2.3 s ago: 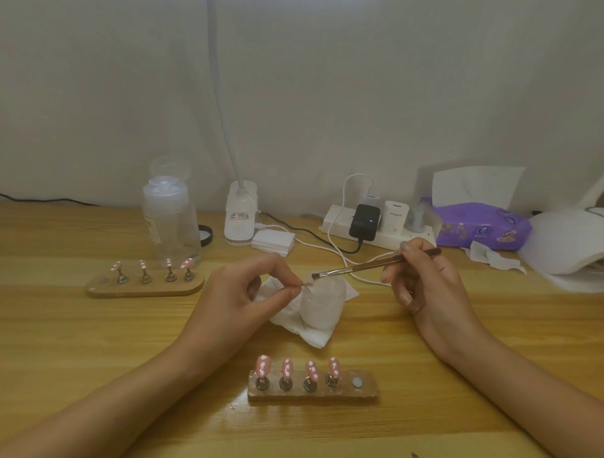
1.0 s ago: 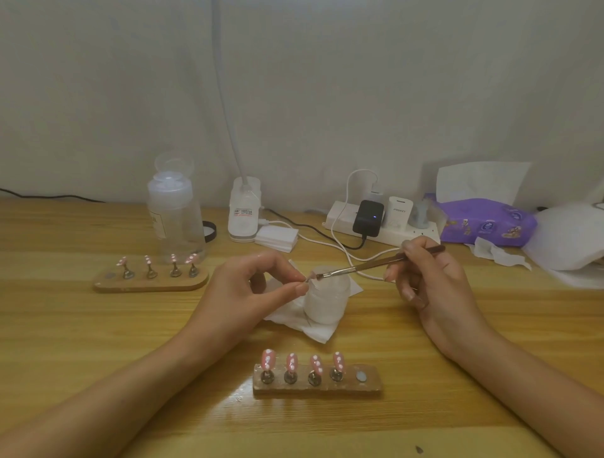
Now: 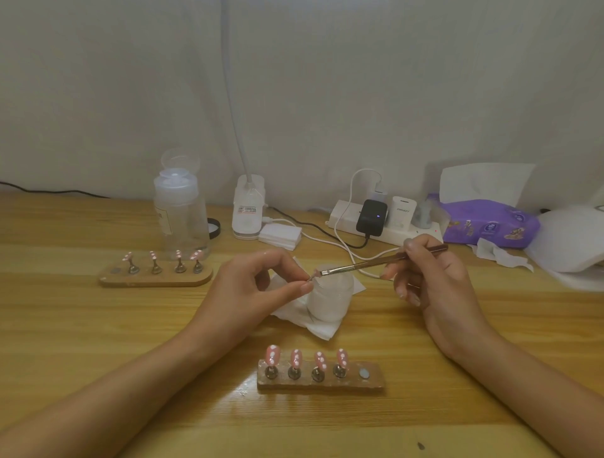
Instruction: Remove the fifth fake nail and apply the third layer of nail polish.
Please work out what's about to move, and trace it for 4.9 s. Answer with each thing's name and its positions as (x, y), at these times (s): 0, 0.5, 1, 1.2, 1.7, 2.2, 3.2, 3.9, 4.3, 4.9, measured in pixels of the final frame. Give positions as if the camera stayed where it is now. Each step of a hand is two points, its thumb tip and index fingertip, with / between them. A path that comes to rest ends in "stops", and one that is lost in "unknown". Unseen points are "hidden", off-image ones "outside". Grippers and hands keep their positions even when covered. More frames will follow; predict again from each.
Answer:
brown nail brush: (382, 261) (383, 259) (383, 260) (385, 257) (388, 256) (386, 257) (383, 263) (384, 262) (385, 262) (413, 249)
right hand: (410, 238)/(404, 253) (414, 236)/(406, 252) (413, 237)/(405, 251) (412, 236)/(404, 251) (412, 234)/(409, 250) (414, 236)/(408, 251) (411, 238)/(407, 254) (415, 239)/(408, 253) (411, 237)/(409, 253) (438, 228)/(433, 231)

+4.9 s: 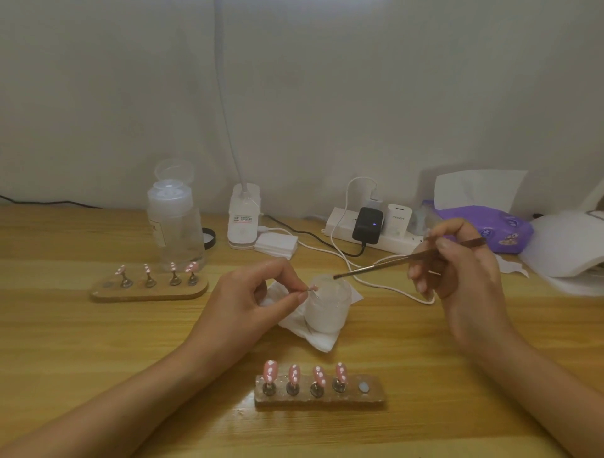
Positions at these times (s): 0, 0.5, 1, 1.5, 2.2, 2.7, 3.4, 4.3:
brown nail brush: (410, 259) (418, 262) (381, 273) (381, 273) (387, 273) (409, 222) (433, 280) (409, 336)
right hand: (434, 237)/(429, 240) (441, 238)/(439, 240) (412, 248)/(409, 264) (410, 250)/(405, 267) (419, 250)/(412, 266) (433, 212)/(421, 214) (454, 261)/(456, 277) (430, 330)/(407, 325)

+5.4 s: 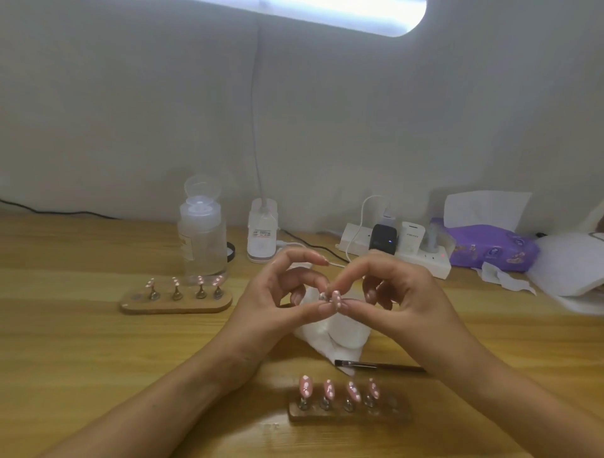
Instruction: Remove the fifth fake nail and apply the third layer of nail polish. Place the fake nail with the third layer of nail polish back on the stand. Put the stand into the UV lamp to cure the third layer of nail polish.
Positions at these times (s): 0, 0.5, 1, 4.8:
pink dotted fake nail on metal holder: (333, 299) (360, 308) (399, 394) outside
left hand: (339, 309)/(328, 262) (335, 307)/(325, 261) (287, 255)/(291, 245) unknown
right hand: (337, 308)/(331, 292) (359, 320)/(354, 311) (389, 403)/(391, 388) unknown

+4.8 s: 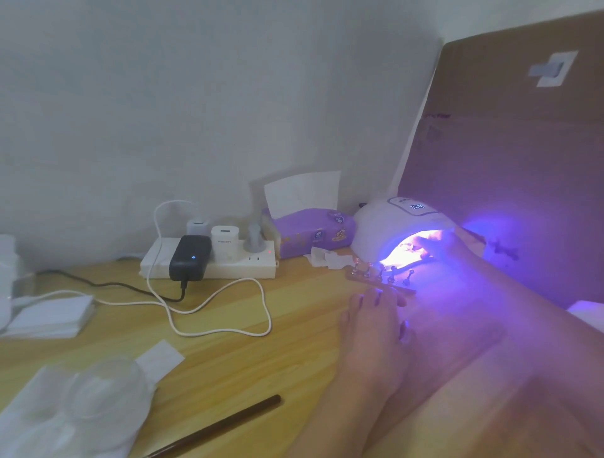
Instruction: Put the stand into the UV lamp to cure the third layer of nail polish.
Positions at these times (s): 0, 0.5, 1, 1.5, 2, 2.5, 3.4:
wooden stand with fake nails: hidden hidden (469, 257) (454, 254) (459, 254) (463, 258) (465, 256)

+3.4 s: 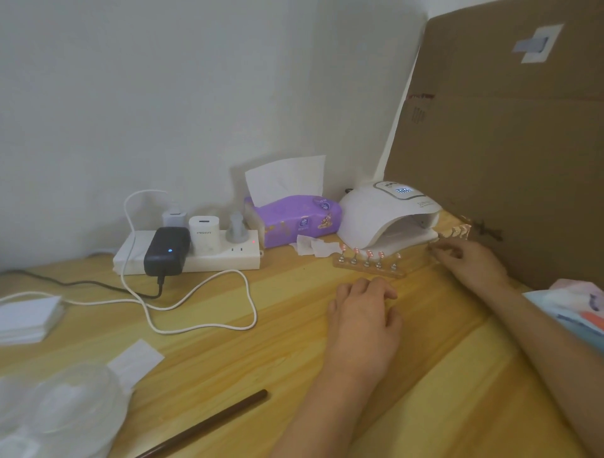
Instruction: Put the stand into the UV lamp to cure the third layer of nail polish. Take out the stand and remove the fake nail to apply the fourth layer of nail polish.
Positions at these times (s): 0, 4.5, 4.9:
brown nail brush: (196, 431) hidden (196, 213)

